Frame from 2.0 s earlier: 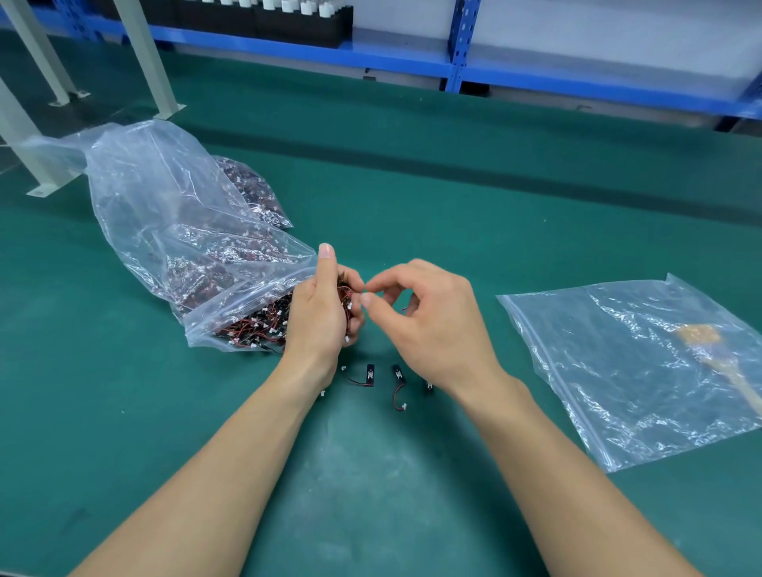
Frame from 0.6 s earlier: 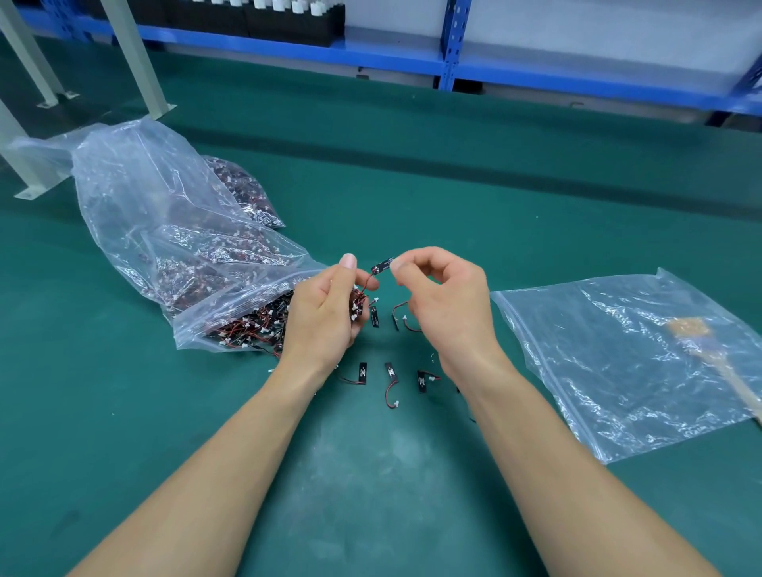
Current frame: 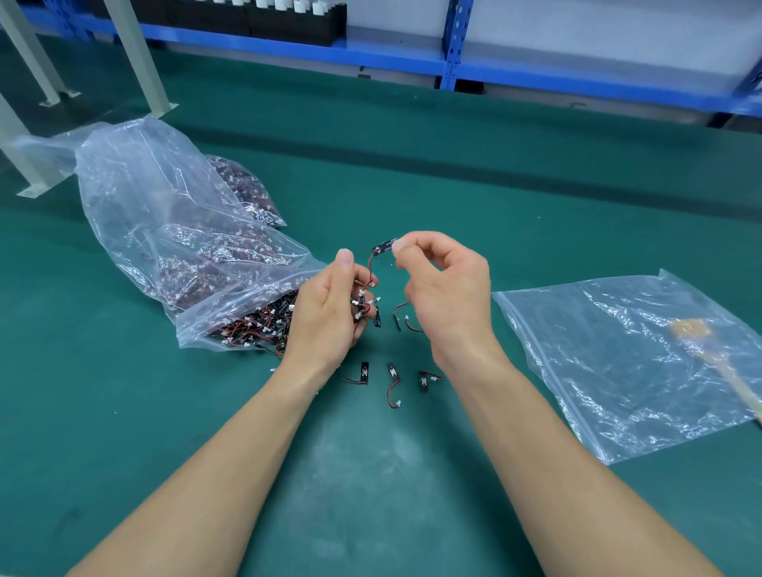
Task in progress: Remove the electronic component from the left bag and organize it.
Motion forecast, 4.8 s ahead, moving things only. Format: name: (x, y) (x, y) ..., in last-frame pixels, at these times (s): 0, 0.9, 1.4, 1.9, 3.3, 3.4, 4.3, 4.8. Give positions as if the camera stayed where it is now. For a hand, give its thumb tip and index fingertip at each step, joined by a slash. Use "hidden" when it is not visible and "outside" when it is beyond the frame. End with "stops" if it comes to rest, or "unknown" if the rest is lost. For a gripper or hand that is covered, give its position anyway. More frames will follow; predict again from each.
tangled handful of wired components: (360, 305) (368, 316) (359, 310) (345, 300) (298, 316) (287, 317) (288, 291) hidden
small black component with red wire: (381, 249) (427, 264) (444, 381) (441, 378) hidden hidden (466, 384) (466, 384)
left hand: (343, 249)/(374, 286) (396, 275)/(403, 287) (377, 271)/(378, 296) (350, 250)/(331, 298) (297, 308)/(291, 342) (272, 294)/(259, 319) (299, 257)/(280, 248) (320, 356)/(327, 344)
right hand: (396, 243)/(393, 252) (442, 256)/(439, 268) (454, 346)/(459, 357) (443, 371)/(457, 374) (456, 352)/(471, 377) (456, 351)/(470, 377) (482, 342)/(494, 367) (477, 348)/(489, 370)

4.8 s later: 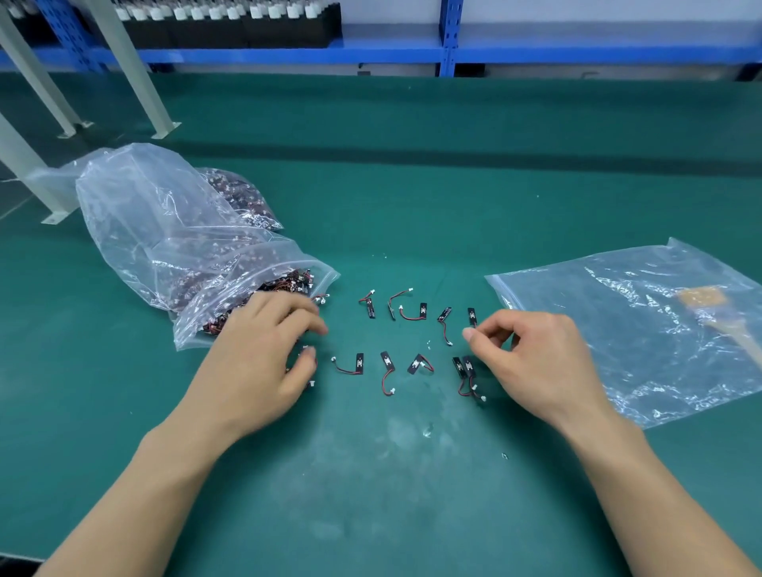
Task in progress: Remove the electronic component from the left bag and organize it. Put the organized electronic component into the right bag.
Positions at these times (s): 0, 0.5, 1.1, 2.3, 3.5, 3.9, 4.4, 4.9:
clear zip bag: (639, 327) (639, 327) (639, 327) (639, 327) (646, 327) (647, 322) (638, 319) (622, 320)
small batch of wired components: (410, 340) (410, 340) (410, 340) (410, 340) (434, 343) (453, 345) (453, 326) (441, 315)
left hand: (312, 350)/(321, 338) (263, 363)/(278, 357) (288, 358)/(289, 357) (340, 308)/(353, 299) (444, 376)/(424, 289) (496, 385)/(481, 308) (463, 322)/(437, 319) (450, 316)/(428, 316)
right hand: (469, 332)/(481, 353) (497, 318)/(508, 338) (507, 321)/(517, 337) (502, 335)/(506, 341) (533, 334)/(525, 329) (531, 325)/(524, 322) (526, 318)/(521, 316) (506, 334)/(518, 321)

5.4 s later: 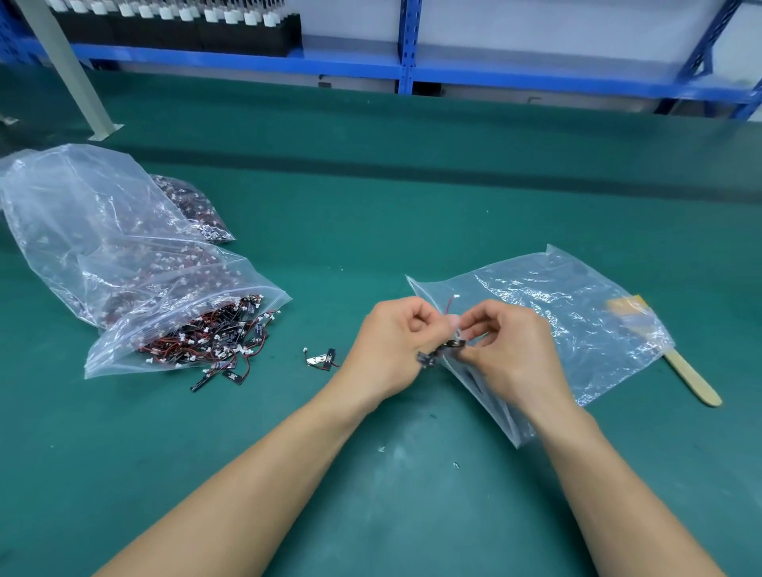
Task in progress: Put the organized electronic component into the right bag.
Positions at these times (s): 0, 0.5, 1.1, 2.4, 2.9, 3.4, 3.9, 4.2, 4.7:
clear zip bag: (548, 331) (541, 336) (533, 324) (519, 322) (510, 328) (510, 327) (517, 324) (520, 326) (511, 306)
small batch of wired components: (438, 350) (450, 359) (466, 339) (464, 326) (452, 333) (451, 333) (455, 330) (458, 330) (490, 320)
small clump of black wired components: (320, 359) (320, 359) (320, 359) hidden (336, 366) (339, 366) (431, 320) (447, 318) hidden
left hand: (455, 320)/(437, 339) (436, 341)/(434, 343) (454, 322)/(475, 337) (385, 297)/(416, 287) (331, 360)/(337, 351) (334, 356)/(341, 345) (429, 329)/(429, 314) (449, 330)/(457, 301) (424, 308)/(427, 277)
right hand: (444, 351)/(459, 334) (447, 329)/(446, 318) (462, 305)/(459, 296) (481, 281)/(479, 282) (463, 294)/(460, 289) (461, 296)/(457, 294) (459, 292)/(457, 292) (466, 295)/(461, 288) (524, 253)/(518, 247)

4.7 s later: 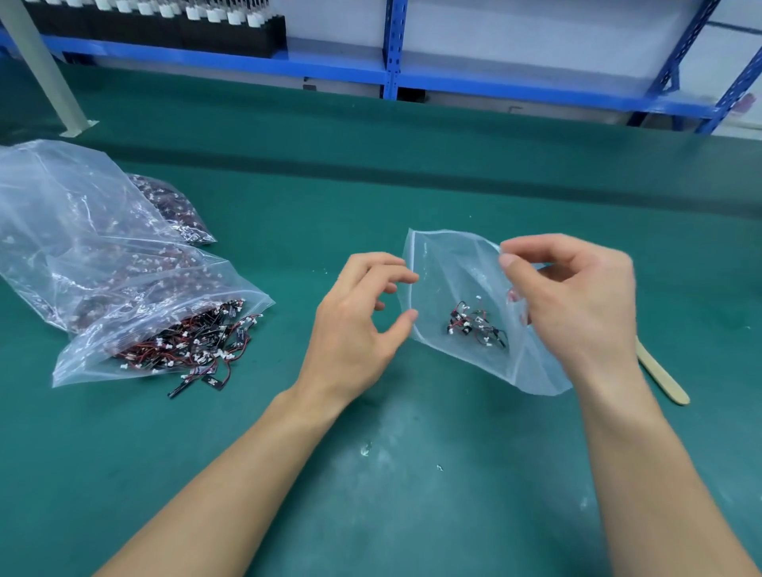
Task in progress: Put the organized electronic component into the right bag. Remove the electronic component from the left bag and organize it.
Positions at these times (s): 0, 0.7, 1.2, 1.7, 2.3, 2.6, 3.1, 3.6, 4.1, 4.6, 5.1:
clear zip bag: (494, 309) (539, 325) (531, 327) stops
small batch of wired components: (474, 324) (504, 322) (525, 320) stops
small black component with red wire: hidden hidden hidden hidden hidden (254, 312) (263, 319) (272, 318) (309, 325) (337, 341) (337, 346)
small black component with red wire: hidden hidden hidden hidden hidden hidden (256, 342) (264, 338) (292, 336) (295, 335) (298, 334)
left hand: (410, 312)/(413, 281) (398, 328)/(410, 314) (321, 315)/(317, 327) (233, 350)/(250, 323) (243, 328)/(250, 304) (237, 325)/(246, 306) (236, 317)/(245, 302) (265, 319)/(262, 311) (263, 317)/(269, 307) (285, 336)/(285, 319) (296, 338)/(302, 332)
right hand: (507, 258)/(501, 252) (435, 327)/(441, 314) (353, 353)/(362, 335) (330, 362)/(336, 351) (284, 330)/(287, 326) (255, 318)/(257, 320) (269, 318)/(273, 327) (278, 311)/(276, 320) (329, 320)/(331, 331) (328, 351)/(339, 352) (344, 335)/(343, 339)

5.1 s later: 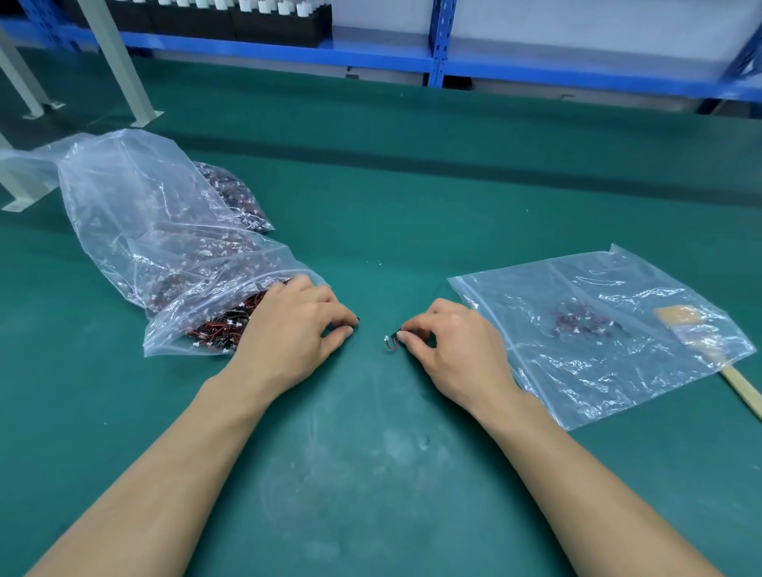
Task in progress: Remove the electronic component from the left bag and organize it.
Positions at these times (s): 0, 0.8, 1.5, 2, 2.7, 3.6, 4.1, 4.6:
small black component with red wire: (355, 324) (399, 333) (365, 323) stops
small black component with red wire: hidden hidden hidden hidden (290, 299) (398, 344) (402, 346) (425, 332)
left hand: (353, 327)/(359, 322) (409, 350)/(405, 332) (326, 308)/(326, 298) (302, 301)/(307, 297) (291, 297)/(293, 293) (389, 340)/(389, 323) (394, 339)/(373, 327) (367, 317)/(360, 313)
right hand: (400, 327)/(398, 331) (455, 336)/(452, 328) (444, 333)/(450, 330) (409, 340)/(413, 335) (403, 338)/(400, 334) (406, 317)/(407, 337) (407, 323)/(406, 335) (424, 308)/(435, 338)

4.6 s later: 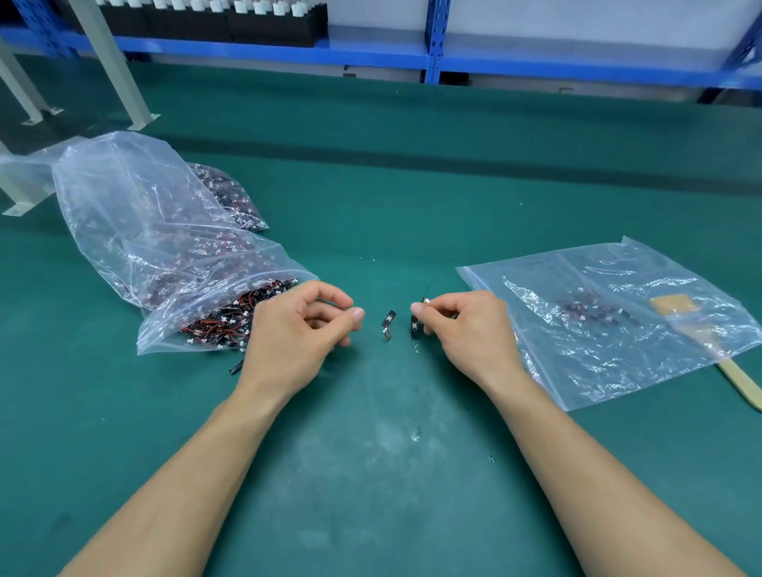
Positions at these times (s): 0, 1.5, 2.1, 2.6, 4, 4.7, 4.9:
small black component with red wire: hidden hidden (279, 342) (277, 341) (458, 324) (455, 332) (456, 333)
left hand: (358, 311)/(350, 307) (287, 265)/(305, 295) (256, 256)/(286, 294) (259, 257)/(287, 295) (281, 266)/(302, 299) (285, 279)/(300, 297) (293, 309)/(304, 291)
right hand: (416, 302)/(426, 332) (382, 337)/(384, 341) (267, 342)/(286, 329) (274, 341)/(286, 336) (469, 328)/(470, 330) stops

